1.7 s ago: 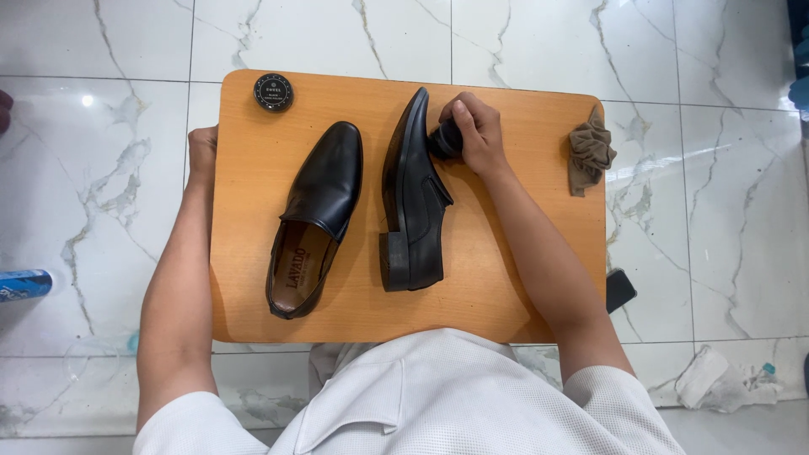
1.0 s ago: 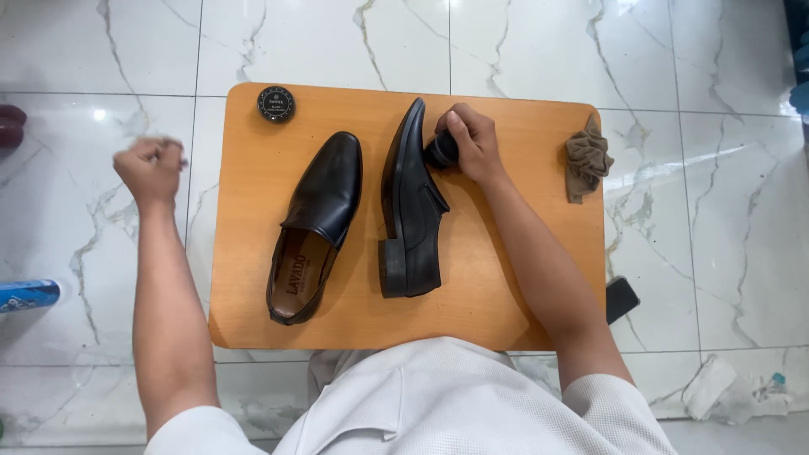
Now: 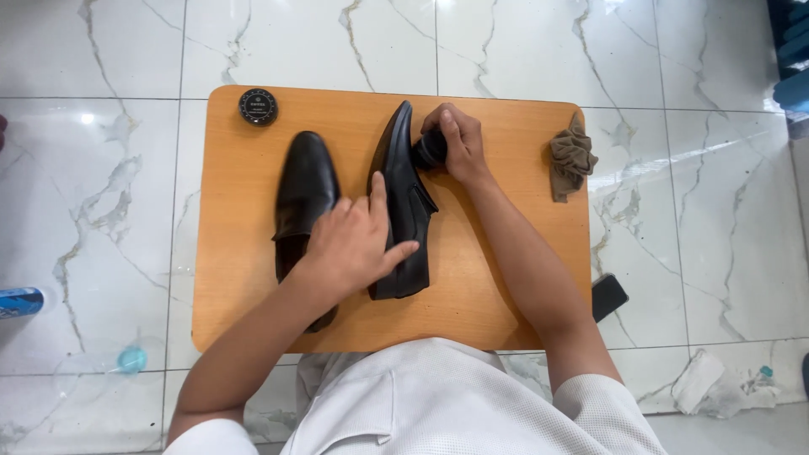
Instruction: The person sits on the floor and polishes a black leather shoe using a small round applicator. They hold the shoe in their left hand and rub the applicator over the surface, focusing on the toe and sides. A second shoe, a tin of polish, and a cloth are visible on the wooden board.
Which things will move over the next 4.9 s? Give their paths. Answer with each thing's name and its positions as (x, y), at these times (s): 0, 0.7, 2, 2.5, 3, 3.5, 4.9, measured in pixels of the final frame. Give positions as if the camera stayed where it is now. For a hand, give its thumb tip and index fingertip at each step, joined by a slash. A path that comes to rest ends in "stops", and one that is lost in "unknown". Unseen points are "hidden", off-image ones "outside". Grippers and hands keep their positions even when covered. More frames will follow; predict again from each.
black leather loafer: (306, 230) (247, 218) (228, 218) stops
black leather loafer: (403, 206) (403, 206) (377, 136) (387, 145) (392, 154) (390, 157) (406, 174)
small black polishing brush: (430, 148) (429, 147) (407, 110) (418, 119) (432, 107) (441, 91) (441, 103)
left hand: (411, 244)/(374, 178) (264, 243)/(260, 186) (344, 73)/(362, 62) (355, 91)/(375, 90) (371, 97)/(389, 100) (378, 96)/(399, 79) (400, 116)/(416, 97)
right hand: (447, 112)/(422, 131) (446, 110)/(422, 131) (418, 122)/(425, 117) (411, 139)/(422, 91) (426, 124)/(437, 85) (431, 109)/(454, 73) (452, 126)/(452, 71)

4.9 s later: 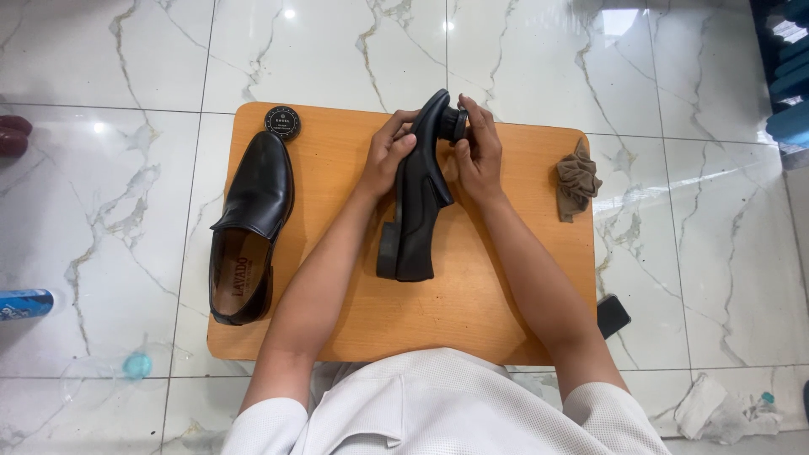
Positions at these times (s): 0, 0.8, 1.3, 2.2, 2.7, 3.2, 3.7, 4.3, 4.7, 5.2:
small black polishing brush: (453, 124) (448, 121) (445, 129) (443, 138) (441, 141) (441, 150) stops
left hand: (413, 135)/(428, 119) (411, 133)/(423, 115) (413, 133)/(423, 118) (409, 133)/(419, 109) (405, 131)/(417, 107) (400, 133)/(414, 110) (397, 130)/(412, 99) stops
right hand: (463, 144)/(463, 95) (461, 130)/(463, 107) (458, 143)/(457, 112) (452, 161)/(458, 111) (451, 159)/(450, 120) (455, 172)/(444, 125) (453, 161)/(437, 126) (455, 160)/(437, 130) (446, 159)/(437, 123) (447, 161)/(437, 121)

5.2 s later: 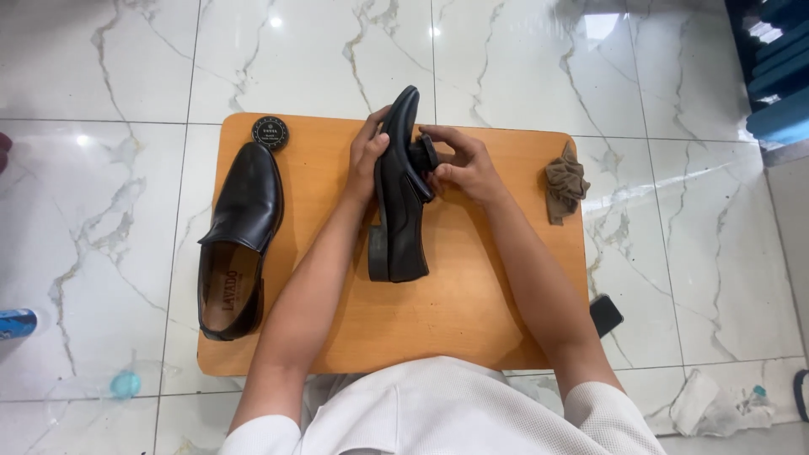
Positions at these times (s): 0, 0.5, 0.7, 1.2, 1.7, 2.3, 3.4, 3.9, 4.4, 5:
small black polishing brush: (423, 153) (425, 151) (426, 153) (422, 153) (424, 153) (430, 152) (424, 140) (436, 133) (446, 122) (441, 117)
left hand: (385, 136)/(395, 107) (384, 132)/(394, 104) (385, 133)/(395, 105) (384, 133)/(394, 106) (385, 135)/(397, 107) (383, 132)/(395, 105) (390, 134)/(400, 97) (397, 145)/(406, 101) (397, 149)/(411, 111) (386, 140)/(397, 141)
right hand: (435, 168)/(424, 129) (441, 165)/(427, 130) (443, 167)/(429, 131) (438, 161)/(424, 128) (438, 161)/(422, 128) (443, 170)/(430, 124) (436, 153)/(433, 119) (449, 147)/(444, 110) (455, 138)/(454, 101) (444, 132)/(453, 99)

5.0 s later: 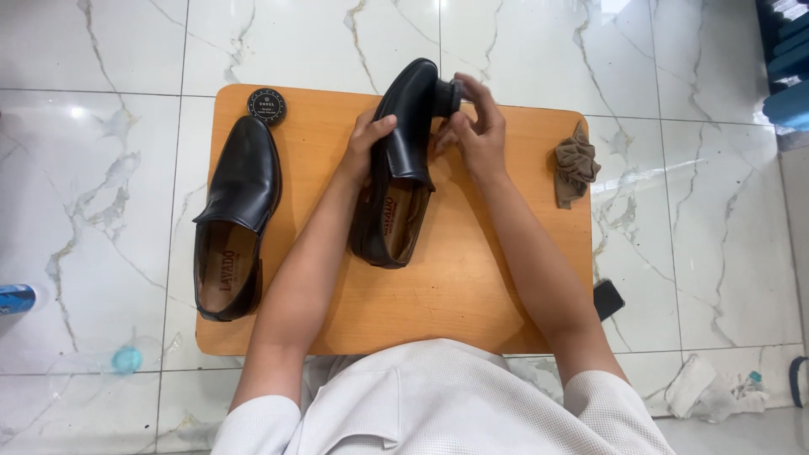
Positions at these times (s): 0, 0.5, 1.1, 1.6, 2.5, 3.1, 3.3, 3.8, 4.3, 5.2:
black leather loafer: (398, 166) (399, 159) (399, 169) (406, 189) (403, 190) stops
small black polishing brush: (446, 97) (441, 108) (454, 94) (460, 91) (426, 145) (421, 136) (400, 191) (402, 191) (410, 191) (398, 224)
left hand: (389, 121)/(400, 123) (385, 118)/(396, 122) (392, 126)/(405, 128) (408, 151)/(430, 92) (397, 111)/(427, 91) (396, 115)/(432, 97) (387, 113)/(421, 90) (401, 117)/(433, 91) (415, 126)/(438, 97) (421, 131)/(439, 99)
right hand: (449, 113)/(460, 78) (446, 123)/(450, 88) (457, 118)/(462, 71) (468, 106)/(461, 68) (411, 180)/(415, 118) (408, 170)/(416, 109) (401, 229)/(376, 168) (402, 222)/(377, 180) (416, 221)/(389, 174) (394, 262)/(378, 204)

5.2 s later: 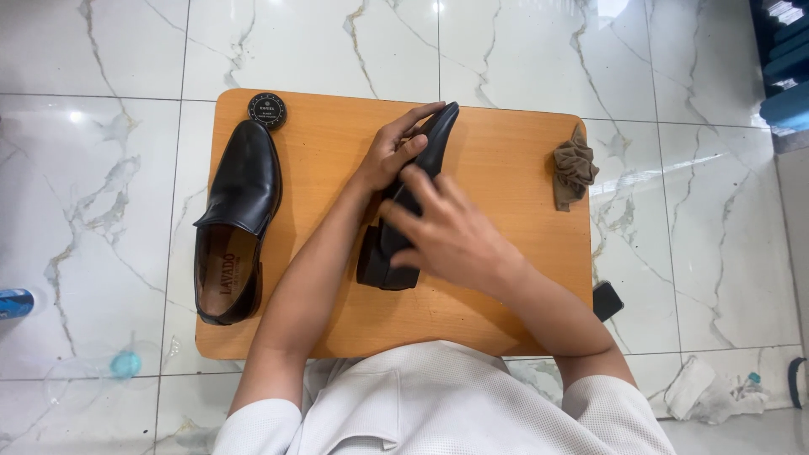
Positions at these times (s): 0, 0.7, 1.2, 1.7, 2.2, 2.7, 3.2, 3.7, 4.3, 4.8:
small black polishing brush: (403, 227) (395, 260) (415, 203) (404, 246) (418, 217) (413, 232) (406, 224) (413, 196) (418, 184) (403, 227)
left hand: (428, 135)/(445, 103) (433, 140)/(446, 106) (439, 139)/(448, 109) (437, 138)/(446, 108) (436, 138)/(445, 111) (434, 135)/(443, 109) (434, 138)/(444, 108) (404, 131)/(421, 96) (413, 135)/(425, 100) (413, 134)/(425, 99)
right hand: (398, 266)/(384, 208) (403, 304)/(377, 250) (412, 248)/(401, 184) (413, 293)/(382, 234) (407, 252)/(410, 183) (410, 268)/(399, 199) (403, 263)/(396, 198) (410, 240)/(400, 168) (402, 216)/(419, 150) (406, 264)/(387, 196)

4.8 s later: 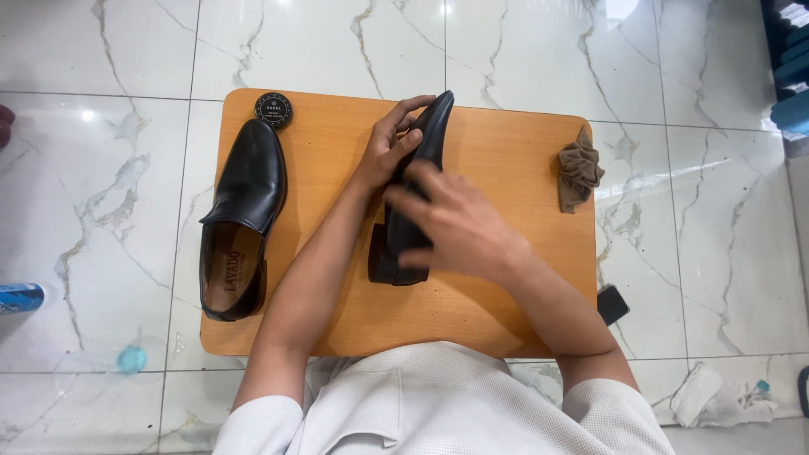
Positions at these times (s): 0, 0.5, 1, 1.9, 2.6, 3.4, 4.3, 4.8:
small black polishing brush: (408, 225) (411, 234) (421, 185) (467, 117) (453, 125) (451, 121) (461, 110) (461, 112)
left hand: (419, 132)/(431, 98) (423, 130)/(433, 99) (413, 131)/(430, 103) (434, 133)/(443, 105) (398, 144)/(428, 102) (409, 141)/(428, 114) (413, 139)/(430, 102) (409, 133)/(427, 107)
right hand: (411, 262)/(392, 194) (413, 277)/(386, 208) (406, 222)/(397, 162) (486, 112)/(474, 115) (459, 135)/(457, 116) (451, 136)/(471, 99) (482, 123)/(475, 76) (485, 109)/(469, 89)

